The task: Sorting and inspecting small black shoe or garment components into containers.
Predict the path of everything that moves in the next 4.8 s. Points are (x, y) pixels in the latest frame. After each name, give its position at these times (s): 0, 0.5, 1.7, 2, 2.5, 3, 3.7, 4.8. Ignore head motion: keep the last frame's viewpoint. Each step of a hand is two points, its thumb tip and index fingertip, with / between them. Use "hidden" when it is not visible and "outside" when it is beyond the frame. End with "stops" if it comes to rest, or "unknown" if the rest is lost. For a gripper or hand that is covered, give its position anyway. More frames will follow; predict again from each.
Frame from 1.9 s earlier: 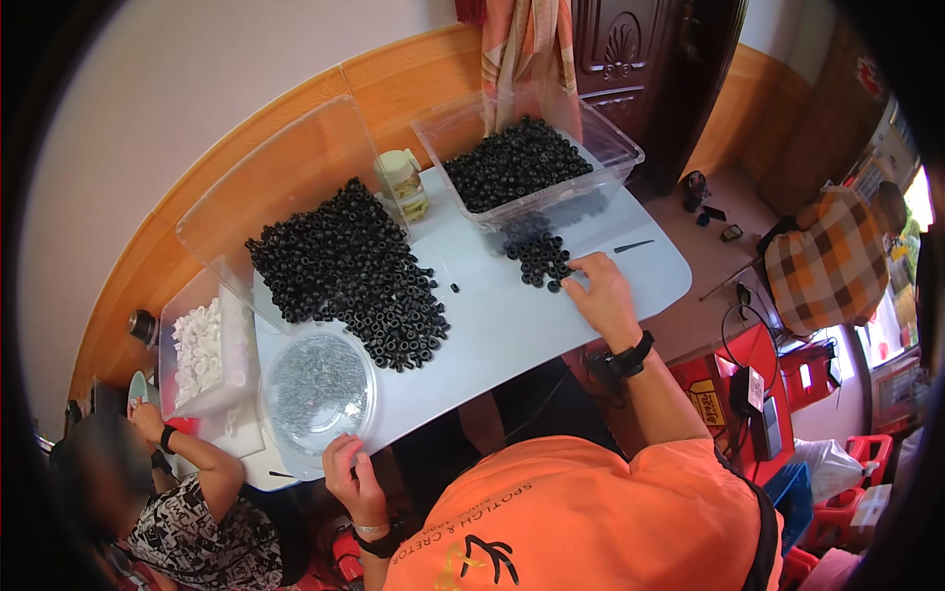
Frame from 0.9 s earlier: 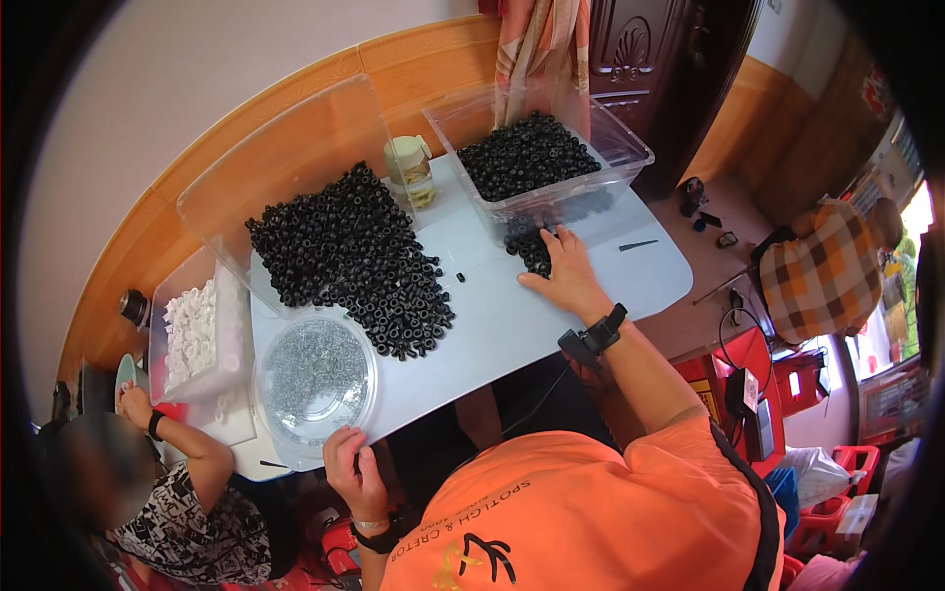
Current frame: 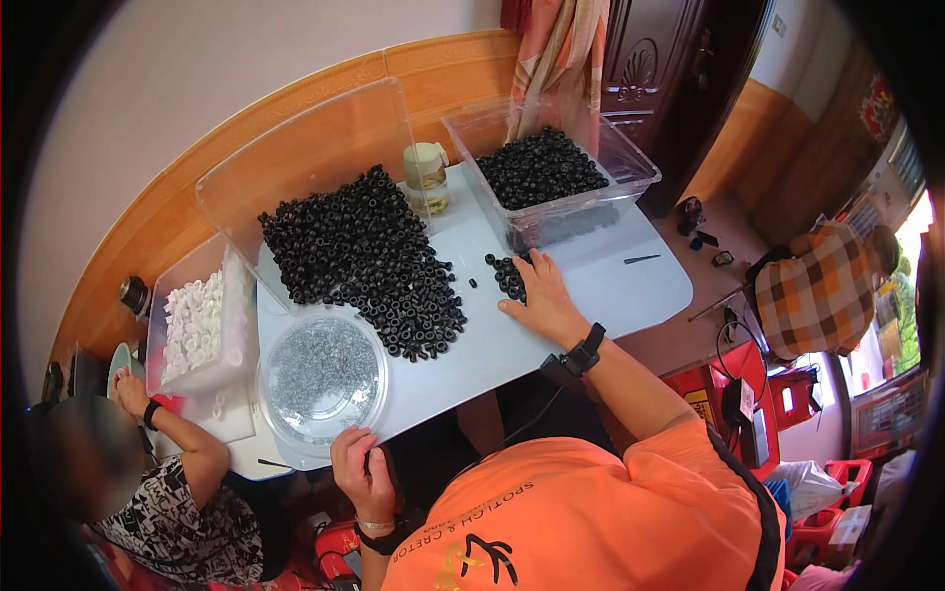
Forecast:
black plastic ring: hidden hidden hidden hidden hidden hidden (345, 461) (433, 372)
left hand: (374, 451)/(373, 440) (381, 444)/(378, 430) (473, 420)/(472, 402) (503, 386)/(500, 357) (474, 381)/(459, 347) (433, 392)/(426, 369) (349, 442)/(346, 433) (414, 366)/(437, 358)
right hand: (505, 307)/(520, 259) (528, 305)/(542, 258) (525, 301)/(524, 278) (483, 284)/(481, 264) (473, 288)/(465, 266) (450, 294)/(453, 289) (434, 343)/(435, 331) (437, 383)/(426, 362)

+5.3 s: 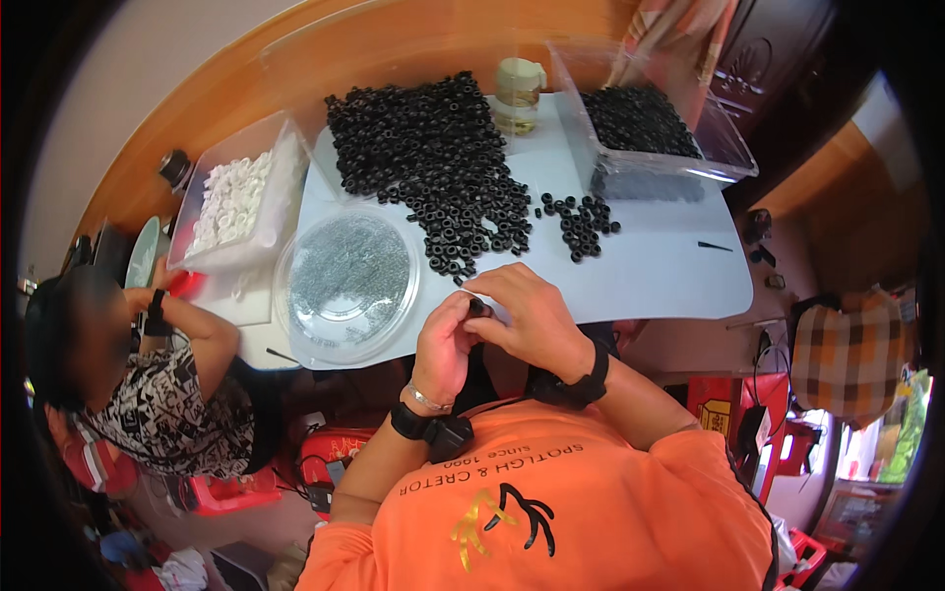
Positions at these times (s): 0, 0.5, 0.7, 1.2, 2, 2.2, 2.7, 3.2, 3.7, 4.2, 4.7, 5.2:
black plastic ring: (478, 307) (475, 315) (480, 311) (463, 304) (460, 306) (460, 308) (496, 330) (497, 333) (484, 342) (484, 343) (489, 339) (488, 334)
left hand: (457, 299)/(483, 294) (459, 306)/(477, 310) (465, 308)/(482, 314) (449, 298)/(473, 317) (449, 305)/(467, 308) (451, 307)/(465, 313) (482, 321)/(505, 328) (482, 326)/(501, 328) (473, 336)/(495, 337) stops
right hand: (476, 319)/(476, 297) (476, 325)/(472, 303) (478, 325)/(477, 299) (825, 454)/(799, 464) (518, 332)/(522, 337) (519, 333)/(522, 337) (492, 347)/(489, 320) (497, 342)/(497, 321) (483, 356)/(481, 331) (485, 354)/(475, 331) (489, 351)/(485, 328) (492, 346)/(482, 326)

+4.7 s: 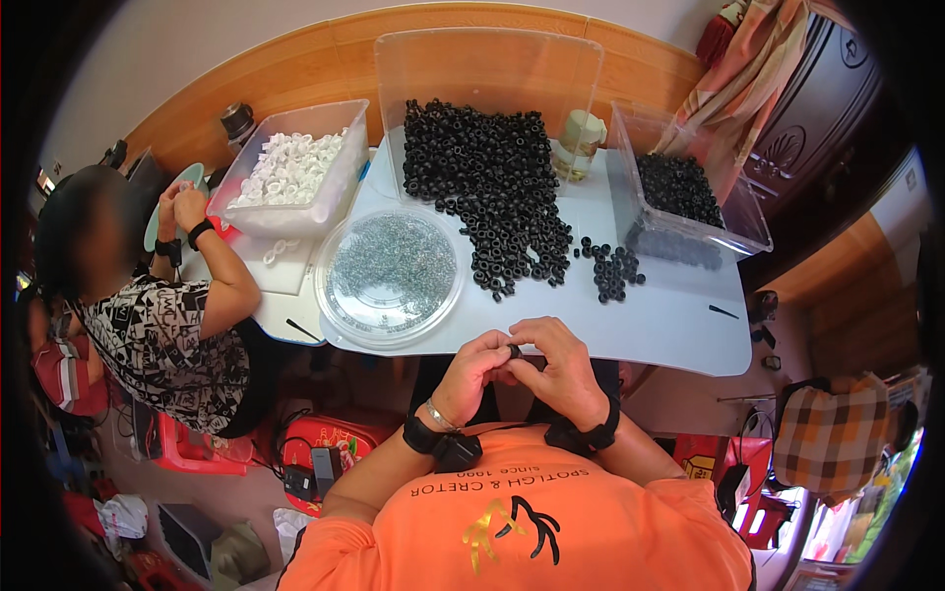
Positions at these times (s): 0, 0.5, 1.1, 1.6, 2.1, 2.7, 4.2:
black plastic ring: (514, 352) (515, 346) (515, 348) (423, 323) (453, 343) (515, 318) (513, 297)
left hand: (501, 347)/(517, 349) (503, 342)/(519, 347) (504, 342)/(518, 348) (419, 323)/(431, 326) (446, 340)/(459, 344) (509, 317)/(515, 325) (510, 298)/(515, 301)
right hand: (513, 361)/(515, 338) (518, 357)/(512, 336) (517, 359)/(514, 337) (541, 338)/(540, 317) (758, 418)/(753, 415) (677, 411)/(659, 409) (573, 300)/(567, 312)

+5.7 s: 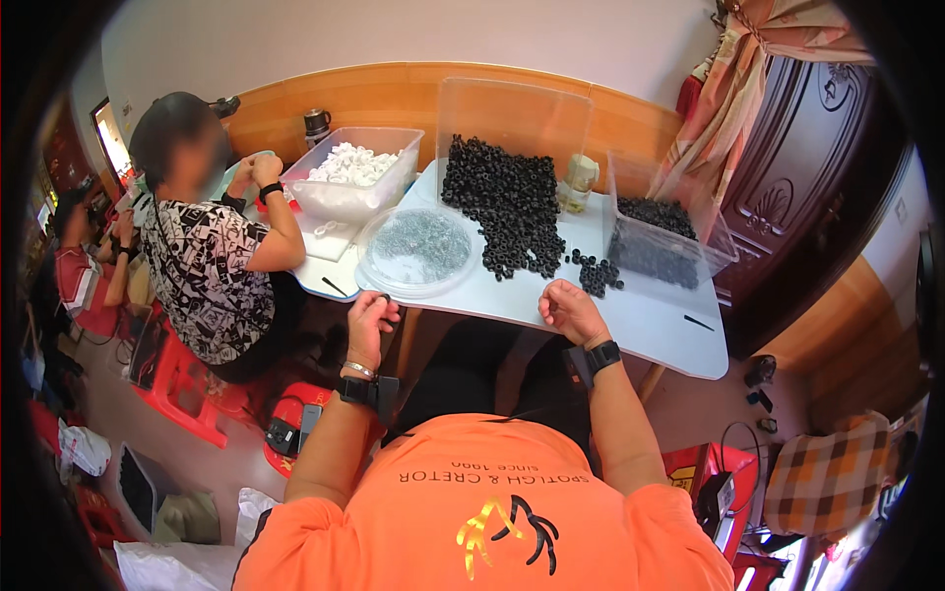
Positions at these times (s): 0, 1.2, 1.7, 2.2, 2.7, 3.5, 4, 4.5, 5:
black plastic ring: (385, 298) (369, 294) (365, 283) (371, 303) (366, 290) (366, 284) (421, 304) (467, 286) (479, 288)
left hand: (383, 298)/(390, 301) (364, 291)/(369, 291) (362, 282)/(359, 271) (364, 298)/(370, 299) (363, 291)/(367, 291) (365, 283)/(373, 281) (414, 303)/(424, 308) (460, 284)/(470, 289) (473, 285)/(484, 291)
right hand: (553, 286)/(548, 296) (549, 286)/(543, 294) (549, 278)/(544, 287) (548, 287)/(544, 296) (549, 291)/(546, 300) (511, 283)/(516, 277) (509, 282)/(515, 277) (524, 267)/(523, 262) (504, 280)/(499, 276)

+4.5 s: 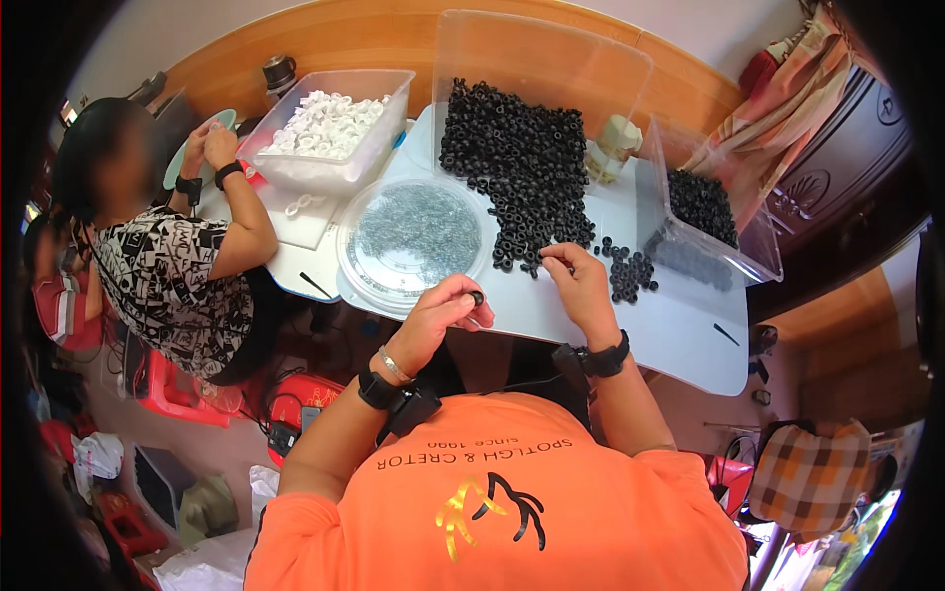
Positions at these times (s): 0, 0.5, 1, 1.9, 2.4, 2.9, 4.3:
black plastic ring: (477, 298) (492, 301) (472, 308) (491, 313) (494, 315) (489, 317) (440, 311)
small black ring insert: (542, 260) (519, 292) (536, 277) hidden hidden hidden hidden
small black ring insert: hidden hidden hidden (505, 290) (513, 299) (563, 265) hidden
left hand: (469, 297)/(481, 300) (486, 298)/(499, 303) (469, 302)/(476, 311) (485, 310)/(495, 313) (488, 313)/(497, 318) (485, 316)/(492, 322) (431, 310)/(445, 315)
right hand: (546, 262)/(543, 254) (524, 290)/(517, 283) (540, 289)/(541, 282) (513, 285)/(505, 279) (517, 296)/(510, 291) (565, 279)/(563, 267) (486, 246)/(486, 236)

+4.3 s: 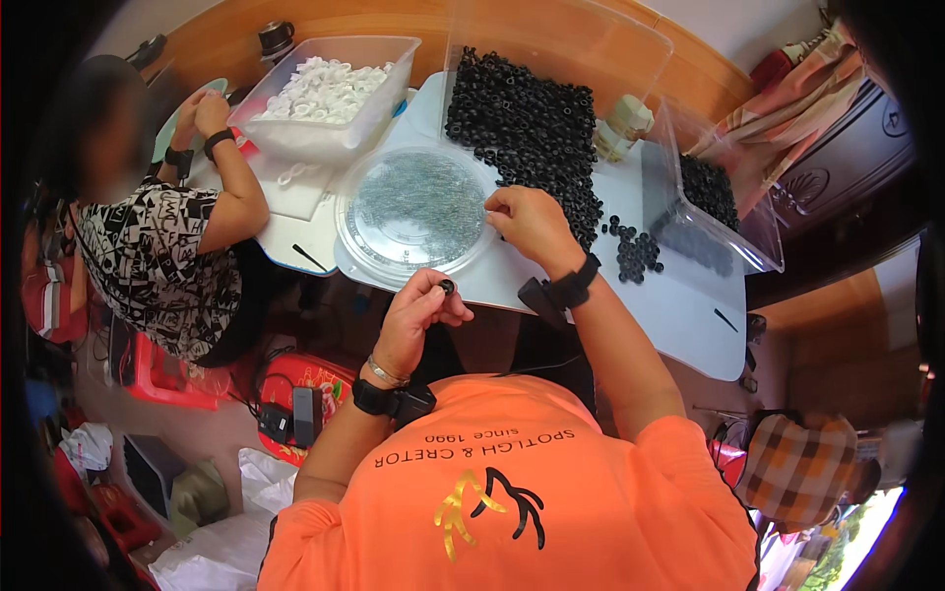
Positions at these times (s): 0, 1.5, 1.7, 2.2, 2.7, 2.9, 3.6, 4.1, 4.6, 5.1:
black plastic ring: (446, 287) (476, 287) (498, 285) (529, 280) (544, 318) (556, 337) (553, 326) (537, 286) (540, 282) (555, 287)
left hand: (437, 285)/(451, 291) (468, 281)/(484, 283) (495, 283)/(506, 287) (525, 274)/(538, 278) (523, 301)/(543, 300) (538, 318)/(555, 314) (539, 315)/(552, 312) (541, 279)/(538, 288) (537, 279)/(541, 283) (552, 283)/(554, 288)
right hand: (493, 219)/(492, 210) (492, 281)/(485, 280) (515, 284)/(508, 287) (538, 298)/(532, 284) (558, 350)/(559, 331) (563, 369)/(568, 349) (555, 353)/(559, 330) (602, 291)/(603, 289) (611, 286)/(612, 279) (580, 255)/(580, 245)

